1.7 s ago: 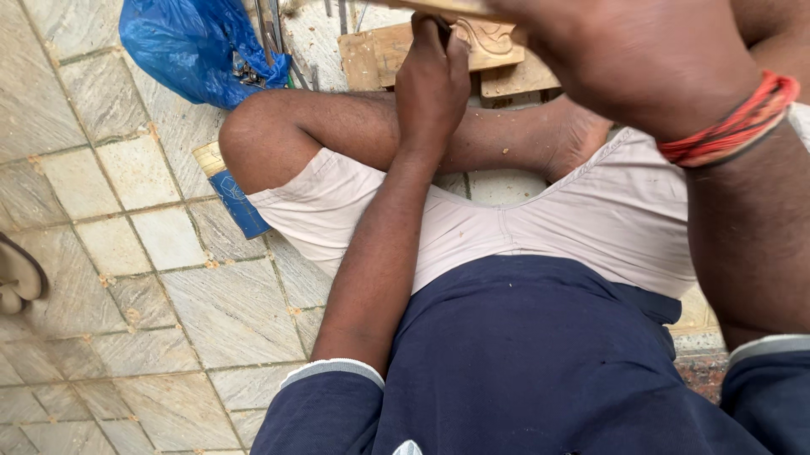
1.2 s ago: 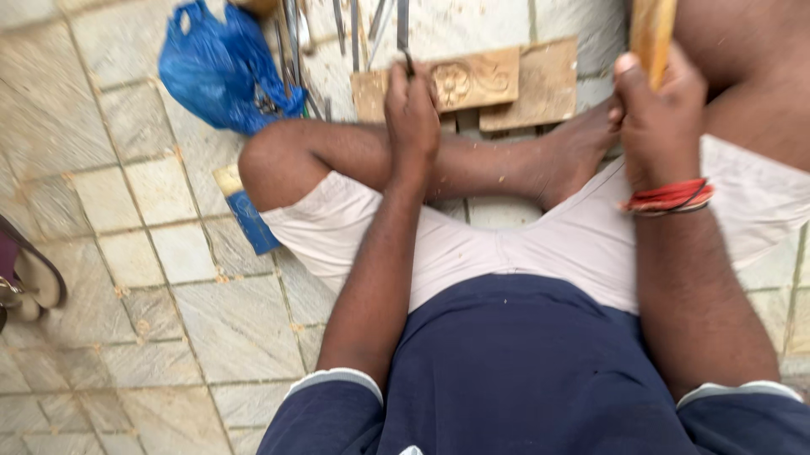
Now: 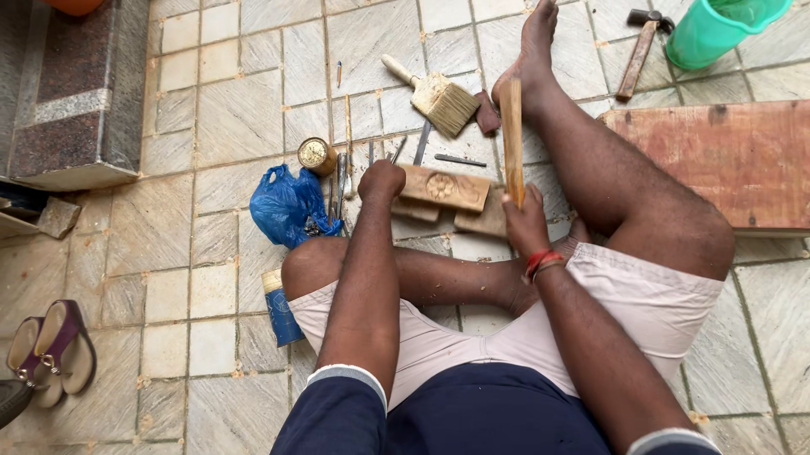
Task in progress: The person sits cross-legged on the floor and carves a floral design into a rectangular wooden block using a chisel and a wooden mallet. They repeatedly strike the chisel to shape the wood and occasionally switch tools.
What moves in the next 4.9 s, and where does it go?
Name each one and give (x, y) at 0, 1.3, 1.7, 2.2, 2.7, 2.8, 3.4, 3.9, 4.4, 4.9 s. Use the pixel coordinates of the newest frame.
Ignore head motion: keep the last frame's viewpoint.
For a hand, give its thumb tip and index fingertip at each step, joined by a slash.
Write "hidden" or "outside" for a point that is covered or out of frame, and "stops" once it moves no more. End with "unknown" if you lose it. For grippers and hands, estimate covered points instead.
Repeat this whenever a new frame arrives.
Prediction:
wooden mallet stick: (511, 142) hidden (790, 268) (770, 319) (510, 127) (521, 124) (477, 129) (536, 105) (511, 127) (446, 135)
thin steel chisel with flared tip: (397, 152) (250, 205) (390, 58) (386, 188) (365, 209) (366, 203) (396, 171) (399, 194) (415, 180) (424, 177)
left hand: (391, 175)/(389, 180) (255, 217)/(268, 213) (389, 80)/(376, 103) (397, 192)/(394, 201) (375, 211)/(375, 217) (374, 204)/(371, 206) (393, 188)/(390, 182) (381, 169)/(411, 196) (423, 179)/(417, 176) (431, 182)/(420, 182)
right hand: (506, 192)/(511, 190) (777, 215)/(763, 221) outside/(802, 229) (789, 269)/(789, 256) (497, 183)/(500, 170) (505, 180)/(509, 170) (500, 177)/(513, 172) (521, 123)/(520, 124) (506, 159)/(507, 130) (463, 166)/(463, 139)

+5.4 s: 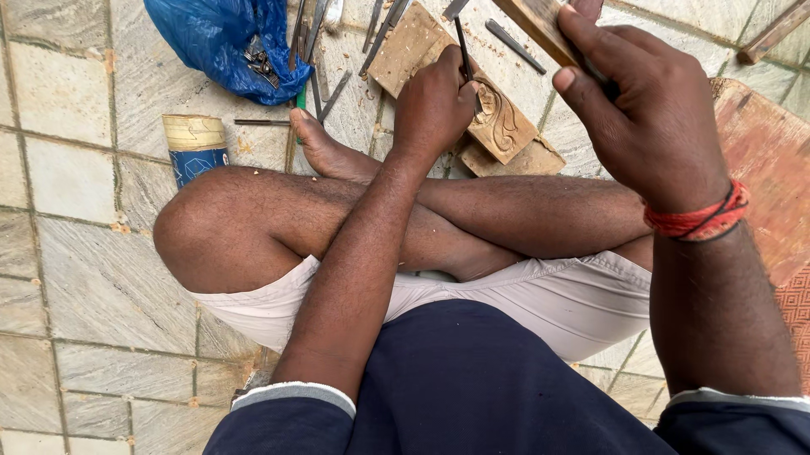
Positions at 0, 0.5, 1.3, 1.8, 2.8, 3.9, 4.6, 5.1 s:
wooden mallet stick: (547, 28) (557, 42) (569, 42) (512, 45) (565, 52) (503, 45) (510, 39) (556, 45)
thin steel chisel with flared tip: (466, 61) (468, 64) (470, 62) (478, 70) (445, 66) (458, 74) (457, 70) (437, 65)
left hand: (467, 86)/(461, 70) (463, 88)/(463, 72) (467, 89)/(464, 71) (471, 91)/(464, 71) (446, 82)/(434, 66) (460, 90)/(444, 53) (462, 95)/(449, 63) (451, 84)/(439, 69)
right hand: (558, 73)/(565, 21) (563, 72)/(567, 21) (546, 70)/(564, 44) (536, 88)/(547, 43) (568, 92)/(585, 40) (529, 86)/(536, 50) (525, 78)/(534, 39) (551, 78)/(561, 27)

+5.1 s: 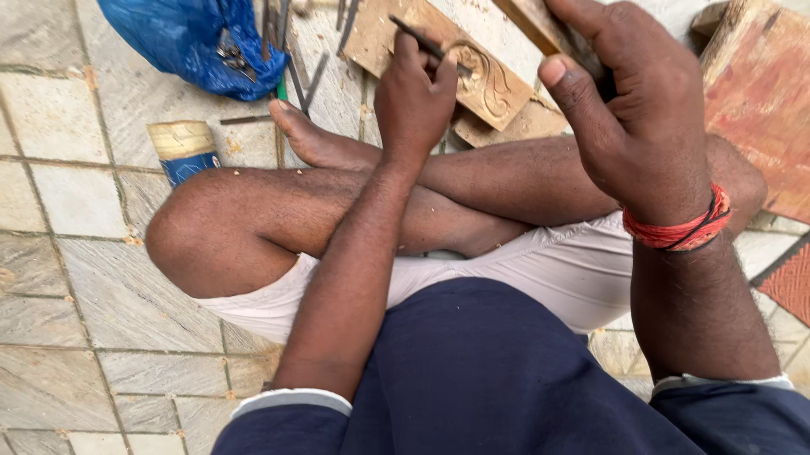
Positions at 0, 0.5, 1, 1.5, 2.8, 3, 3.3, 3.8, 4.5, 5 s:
wooden mallet stick: (547, 32) (513, 32) (468, 28) (486, 35) (546, 43) (532, 40) (507, 39) (532, 25) (692, 6) outside
thin steel chisel with flared tip: (428, 44) (434, 50) (439, 49) (449, 49) (436, 38) (439, 39) (443, 39) (451, 58) (500, 73) (536, 84)
left hand: (445, 63)/(430, 47) (451, 69)/(433, 50) (450, 71)/(429, 48) (456, 72)/(431, 30) (444, 63)/(433, 45) (446, 66)/(434, 46) (450, 70)/(427, 36) (461, 69)/(450, 53) (469, 6)/(471, 10) (484, 48)/(494, 44)
right hand: (544, 70)/(551, 10) (533, 76)/(534, 26) (486, 73)/(485, 25) (503, 72)/(510, 26) (553, 78)/(565, 27) (530, 74)/(542, 27) (506, 78)/(520, 34) (560, 65)/(579, 45) (707, 2)/(675, 25) (699, 13)/(681, 21)

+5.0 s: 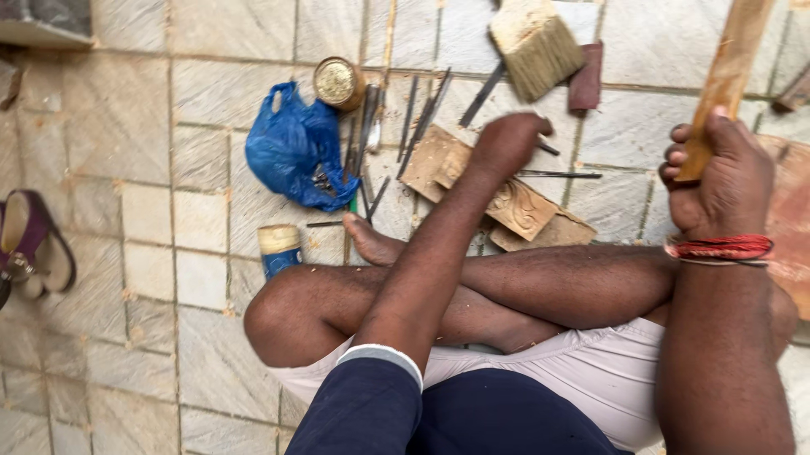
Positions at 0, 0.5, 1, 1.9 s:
wooden mallet stick: (724, 86) (711, 89) (671, 123) (472, 115)
short dark steel chisel: (544, 145) (541, 130) (498, 153) hidden
left hand: (537, 141)/(545, 137) (521, 119)/(525, 110) (501, 160)/(486, 161) (503, 174)/(492, 151)
right hand: (717, 109)/(705, 115) (712, 106)/(695, 112) (691, 91)/(668, 94) (539, 197)/(539, 157)

